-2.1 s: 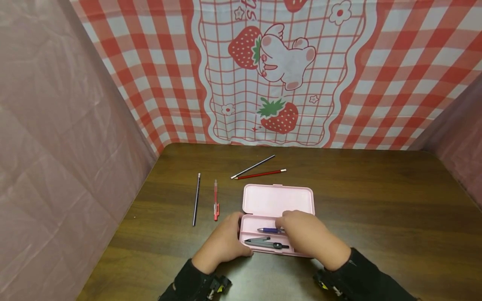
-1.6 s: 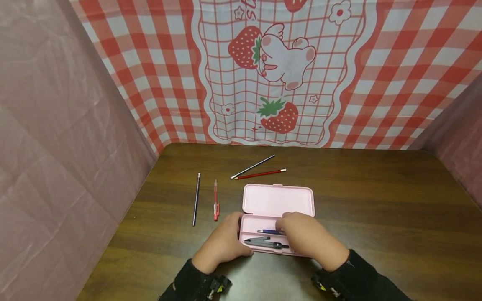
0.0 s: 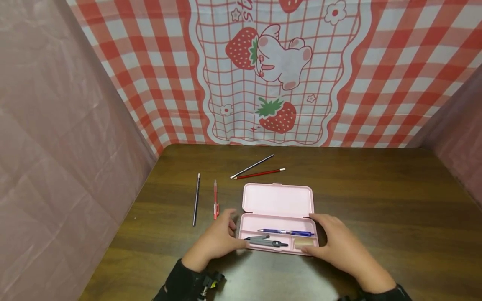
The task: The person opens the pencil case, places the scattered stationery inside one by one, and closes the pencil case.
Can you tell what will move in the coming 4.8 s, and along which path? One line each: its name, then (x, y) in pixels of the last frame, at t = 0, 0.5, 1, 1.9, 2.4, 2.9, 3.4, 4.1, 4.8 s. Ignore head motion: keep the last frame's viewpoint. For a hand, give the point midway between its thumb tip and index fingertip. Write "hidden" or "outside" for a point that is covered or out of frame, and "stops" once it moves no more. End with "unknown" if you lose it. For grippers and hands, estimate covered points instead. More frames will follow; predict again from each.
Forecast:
red pen: (215, 200) (215, 200) (215, 200) (215, 198) (217, 198) (222, 194) (241, 198) (264, 211) (276, 224)
left hand: (247, 225) (230, 199) (221, 193) (221, 201) (221, 202) (226, 196) (243, 201) (266, 214) (278, 223)

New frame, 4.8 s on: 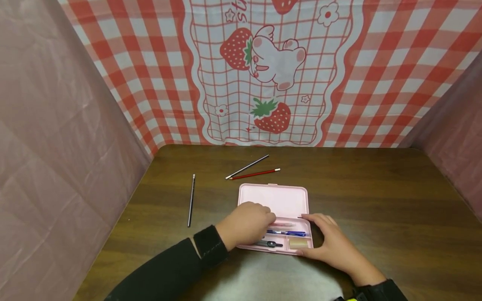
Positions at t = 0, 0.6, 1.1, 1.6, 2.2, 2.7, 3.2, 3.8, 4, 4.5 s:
dark blue pencil: (191, 201) (191, 201) (191, 201) (191, 201) (191, 201) (190, 200) (191, 200) (189, 199) (186, 192) (186, 185)
left hand: (273, 223) (274, 224) (274, 226) (256, 211) (213, 191) (199, 191) (197, 196) (197, 197) (194, 194) (194, 190)

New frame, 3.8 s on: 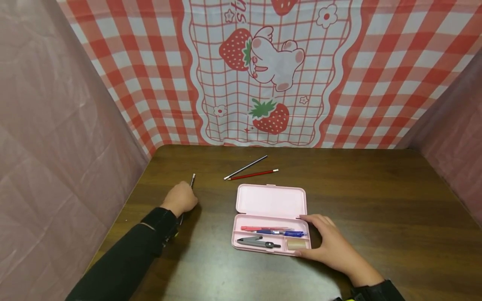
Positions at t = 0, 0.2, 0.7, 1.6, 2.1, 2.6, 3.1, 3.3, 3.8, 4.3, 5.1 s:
dark blue pencil: (187, 200) (184, 192) (185, 186) (230, 196) (257, 199) (266, 204) (268, 211) (268, 216) (270, 221) (271, 225) (272, 226)
left hand: (195, 197) (193, 195) (193, 191) (236, 198) (259, 201) (268, 206) (273, 212) (274, 217) (276, 223) (276, 224) (276, 230)

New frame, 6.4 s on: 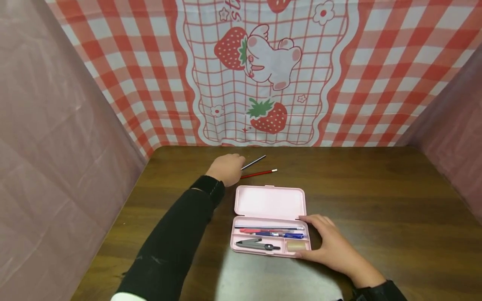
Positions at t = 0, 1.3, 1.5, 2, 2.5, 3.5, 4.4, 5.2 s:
dark blue pencil: (245, 167) (245, 168) (242, 168) (239, 168) (238, 166) (239, 168) (242, 181) (266, 207)
left hand: (247, 169) (240, 172) (239, 173) (239, 172) (238, 169) (239, 170) (238, 185) (259, 207)

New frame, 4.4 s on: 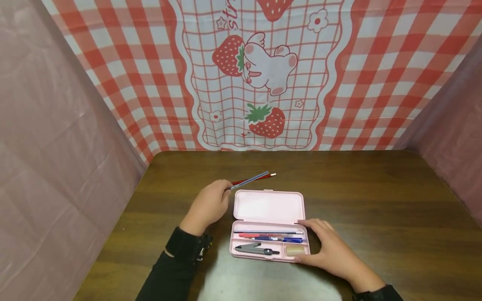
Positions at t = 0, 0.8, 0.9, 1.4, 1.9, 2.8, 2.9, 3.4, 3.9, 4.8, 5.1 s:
dark blue pencil: (240, 185) (264, 211) (265, 214) (270, 222) (267, 228) stops
left hand: (236, 189) (257, 210) (259, 213) (263, 219) (262, 225) (255, 227) (254, 227) (257, 223) (250, 195) (243, 173) (246, 175)

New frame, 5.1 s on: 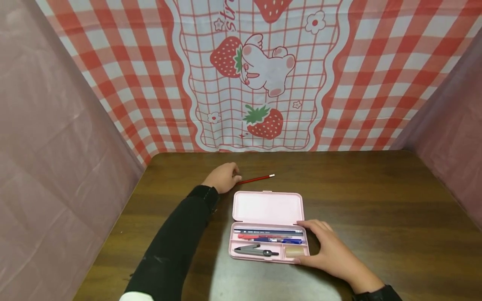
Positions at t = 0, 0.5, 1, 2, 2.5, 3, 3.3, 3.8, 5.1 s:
red pencil: (250, 181) (250, 181) (243, 176) (232, 177) (236, 190) (237, 194) (240, 199) (252, 207) (267, 233)
left hand: (245, 176) (244, 184) (239, 178) (231, 178) (235, 189) (236, 196) (239, 200) (249, 207) (264, 230)

